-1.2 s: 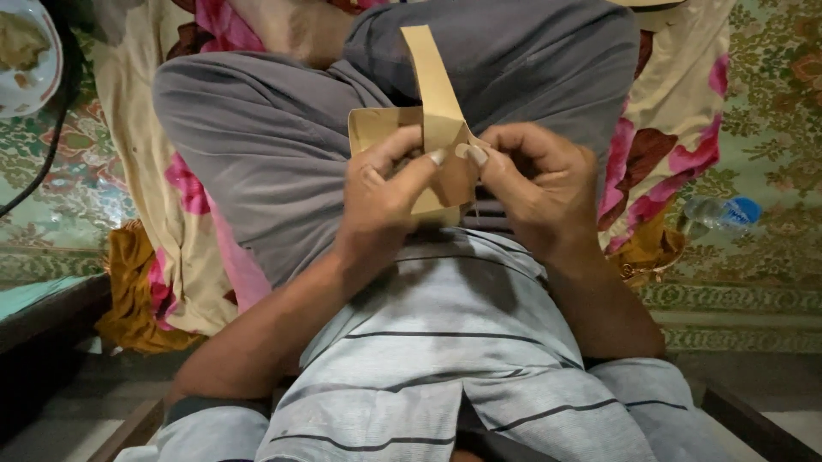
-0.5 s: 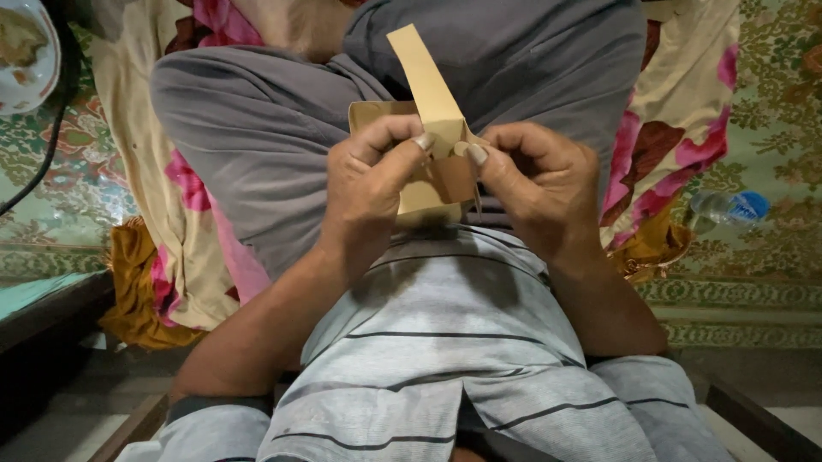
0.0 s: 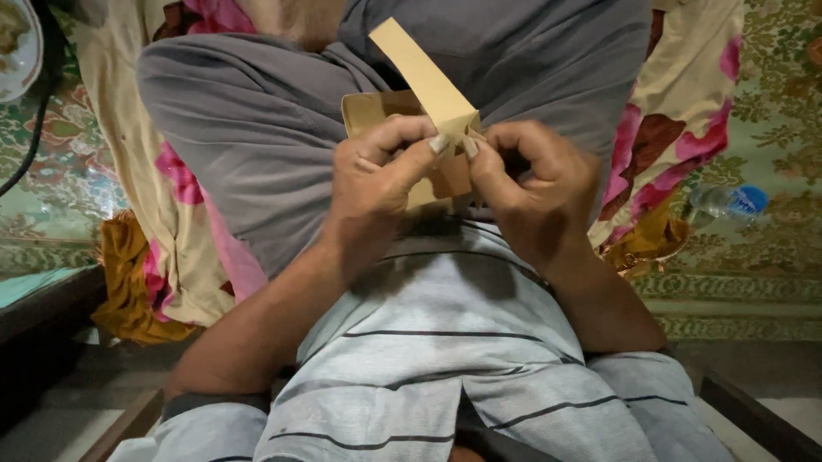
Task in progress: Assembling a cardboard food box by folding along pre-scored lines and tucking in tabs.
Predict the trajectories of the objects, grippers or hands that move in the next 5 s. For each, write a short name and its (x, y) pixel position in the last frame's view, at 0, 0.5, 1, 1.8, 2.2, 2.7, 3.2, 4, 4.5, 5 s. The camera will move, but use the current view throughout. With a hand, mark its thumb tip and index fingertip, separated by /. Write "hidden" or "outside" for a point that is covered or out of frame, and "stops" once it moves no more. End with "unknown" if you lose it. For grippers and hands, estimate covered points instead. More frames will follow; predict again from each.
brown cardboard food box: (417, 126) (419, 122) (416, 123) (414, 120) (416, 122) (418, 122) (417, 124) (454, 129) (469, 124) (478, 114)
left hand: (444, 139)/(442, 139) (438, 148)/(451, 148) (430, 139)/(443, 139) (430, 142)/(444, 144) (431, 143)/(443, 146) (439, 140)/(452, 137) (434, 142)/(440, 151) (476, 201)/(491, 187) (489, 217)/(504, 204) (428, 150)/(435, 150)
right hand: (480, 142)/(484, 151) (473, 138)/(478, 151) (493, 144)/(493, 137) (468, 152)/(469, 137) (464, 141)/(482, 106) (464, 137)/(471, 104) (467, 138)/(466, 115) (591, 26)/outside (508, 38)/(505, 10) outside/(547, 10)

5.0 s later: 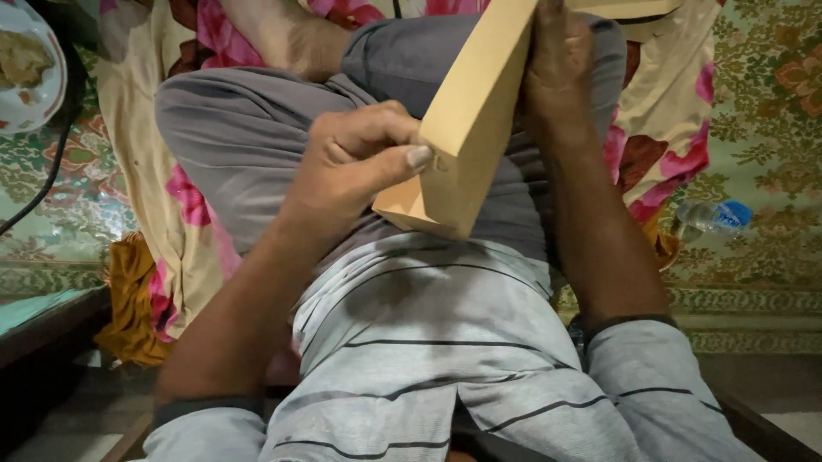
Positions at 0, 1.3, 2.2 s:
brown cardboard food box: (467, 128) (432, 131) (431, 125)
left hand: (422, 161)/(428, 161) (308, 134)/(314, 119) (378, 176)/(350, 154)
right hand: (554, 7)/(528, 34) (540, 126)/(514, 132) (538, 117)/(510, 125)

